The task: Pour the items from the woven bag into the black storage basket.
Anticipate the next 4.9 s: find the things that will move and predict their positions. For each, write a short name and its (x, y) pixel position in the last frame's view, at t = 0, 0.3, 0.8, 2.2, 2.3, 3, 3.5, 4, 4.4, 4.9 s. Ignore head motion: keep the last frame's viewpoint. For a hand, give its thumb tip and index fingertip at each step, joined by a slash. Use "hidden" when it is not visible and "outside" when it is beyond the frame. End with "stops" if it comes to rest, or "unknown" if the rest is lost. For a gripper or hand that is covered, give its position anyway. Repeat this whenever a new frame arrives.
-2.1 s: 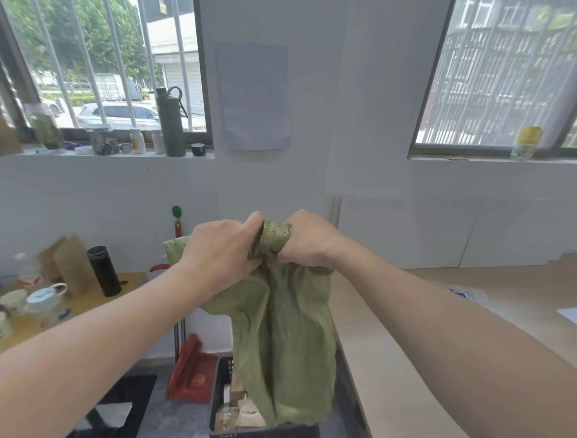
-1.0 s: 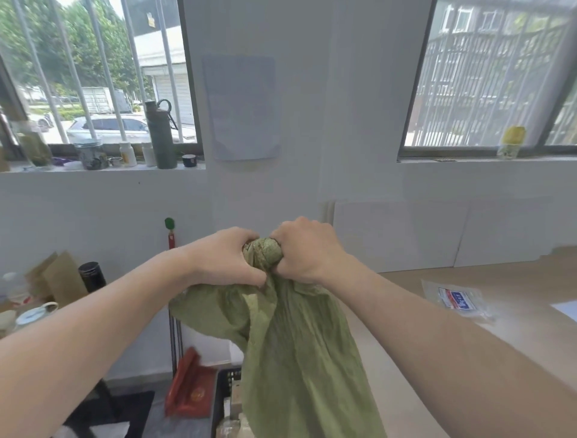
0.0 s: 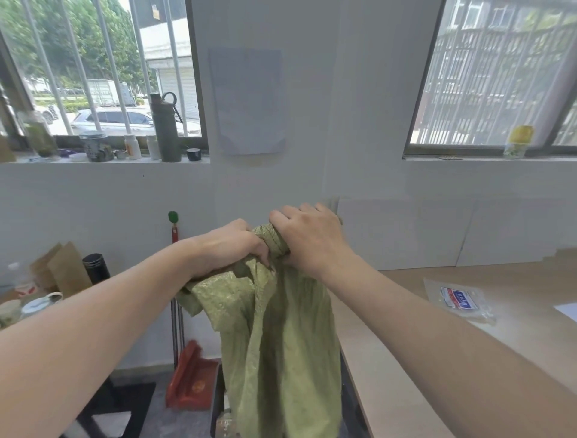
green woven bag: (275, 325) (300, 322) (256, 303) (275, 309) (280, 307) (295, 300) (279, 295) (292, 303) (275, 281) (281, 303)
left hand: (269, 261)/(260, 261) (278, 270)/(266, 236) (269, 251)/(262, 245) (262, 240)/(259, 240) (268, 243)/(265, 242) (262, 266)/(260, 224) (266, 240)/(264, 234) (288, 279)/(279, 225) (258, 243)/(263, 225) (266, 250)/(267, 245)
right hand: (287, 253)/(286, 229) (301, 246)/(292, 242) (291, 264)/(292, 251) (293, 247)/(287, 217) (305, 239)/(297, 223) (300, 228)/(298, 229) (293, 258)/(288, 211) (312, 223)/(304, 223) (305, 242)/(297, 229) (300, 234)/(288, 204)

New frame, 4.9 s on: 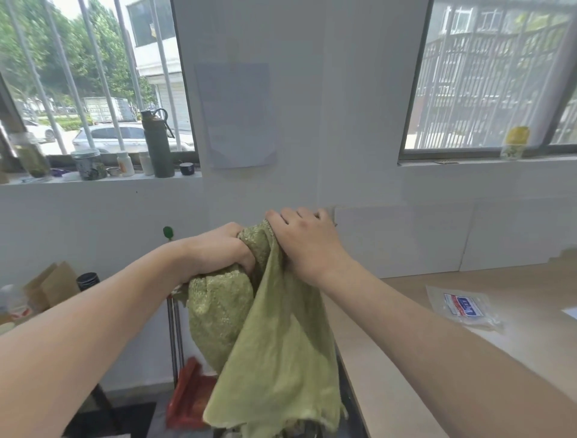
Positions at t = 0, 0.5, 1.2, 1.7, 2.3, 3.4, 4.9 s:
green woven bag: (269, 325) (285, 327) (252, 315) (280, 305) (260, 297) (269, 278) (274, 269)
left hand: (251, 270)/(252, 265) (273, 303)/(258, 246) (254, 253)/(250, 237) (275, 296)/(261, 251) (241, 266)/(242, 245) (233, 268)/(242, 243) (225, 256)/(240, 236)
right hand: (288, 251)/(274, 220) (295, 241)/(288, 246) (268, 291)/(262, 232) (294, 250)/(288, 245) (273, 286)/(268, 235) (283, 245)/(279, 248) (292, 268)/(292, 267)

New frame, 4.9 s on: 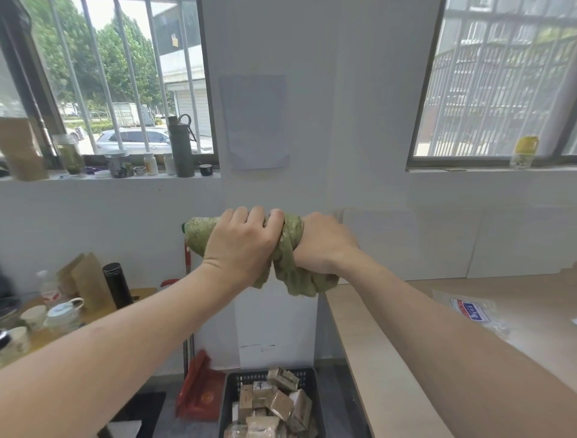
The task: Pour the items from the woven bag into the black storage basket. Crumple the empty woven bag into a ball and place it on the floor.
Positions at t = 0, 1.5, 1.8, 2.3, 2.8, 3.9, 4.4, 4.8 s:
green woven bag: (287, 253) (286, 255) (281, 257) (290, 244) (276, 271) (271, 437) outside outside
left hand: (245, 240)/(259, 224) (243, 258)/(254, 238) (260, 253)/(260, 236) (288, 253)/(279, 254) (273, 289)/(258, 268) outside/(252, 363) outside outside
right hand: (302, 252)/(303, 252) (305, 265)/(300, 252) (285, 291)/(279, 206) (317, 244)/(304, 222) (298, 278)/(296, 261) outside outside outside

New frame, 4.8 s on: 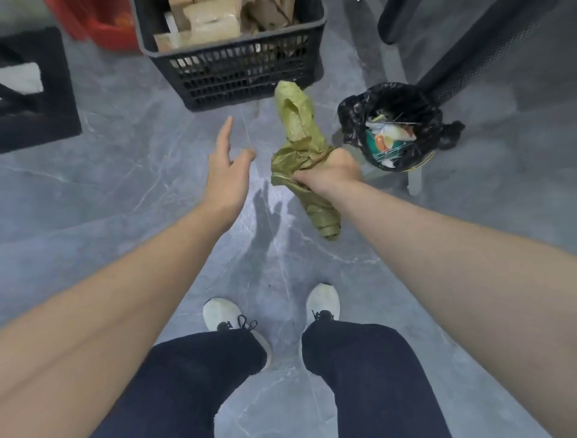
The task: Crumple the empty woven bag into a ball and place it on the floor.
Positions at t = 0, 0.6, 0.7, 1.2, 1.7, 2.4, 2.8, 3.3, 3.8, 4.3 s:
green woven bag: (303, 161) (291, 190) (289, 191) (294, 198) (300, 196) stops
green and black utility knife: (329, 195) (329, 195) (329, 195) (329, 195) (327, 188) (325, 167) (314, 156) (312, 37) hidden hidden
left hand: (249, 148)/(229, 114) (268, 183)/(258, 166) (271, 184)/(262, 167) (282, 185)/(275, 170) (283, 180)/(274, 167) (276, 162)/(261, 151) (259, 140)/(244, 127) outside unknown
right hand: (288, 172)/(316, 173) (281, 197)/(300, 190) (281, 198)/(300, 191) (294, 185)/(311, 182) (332, 203)/(335, 193) (321, 172)/(322, 170) (312, 167)/(310, 154) (326, 45)/(303, 65) unknown

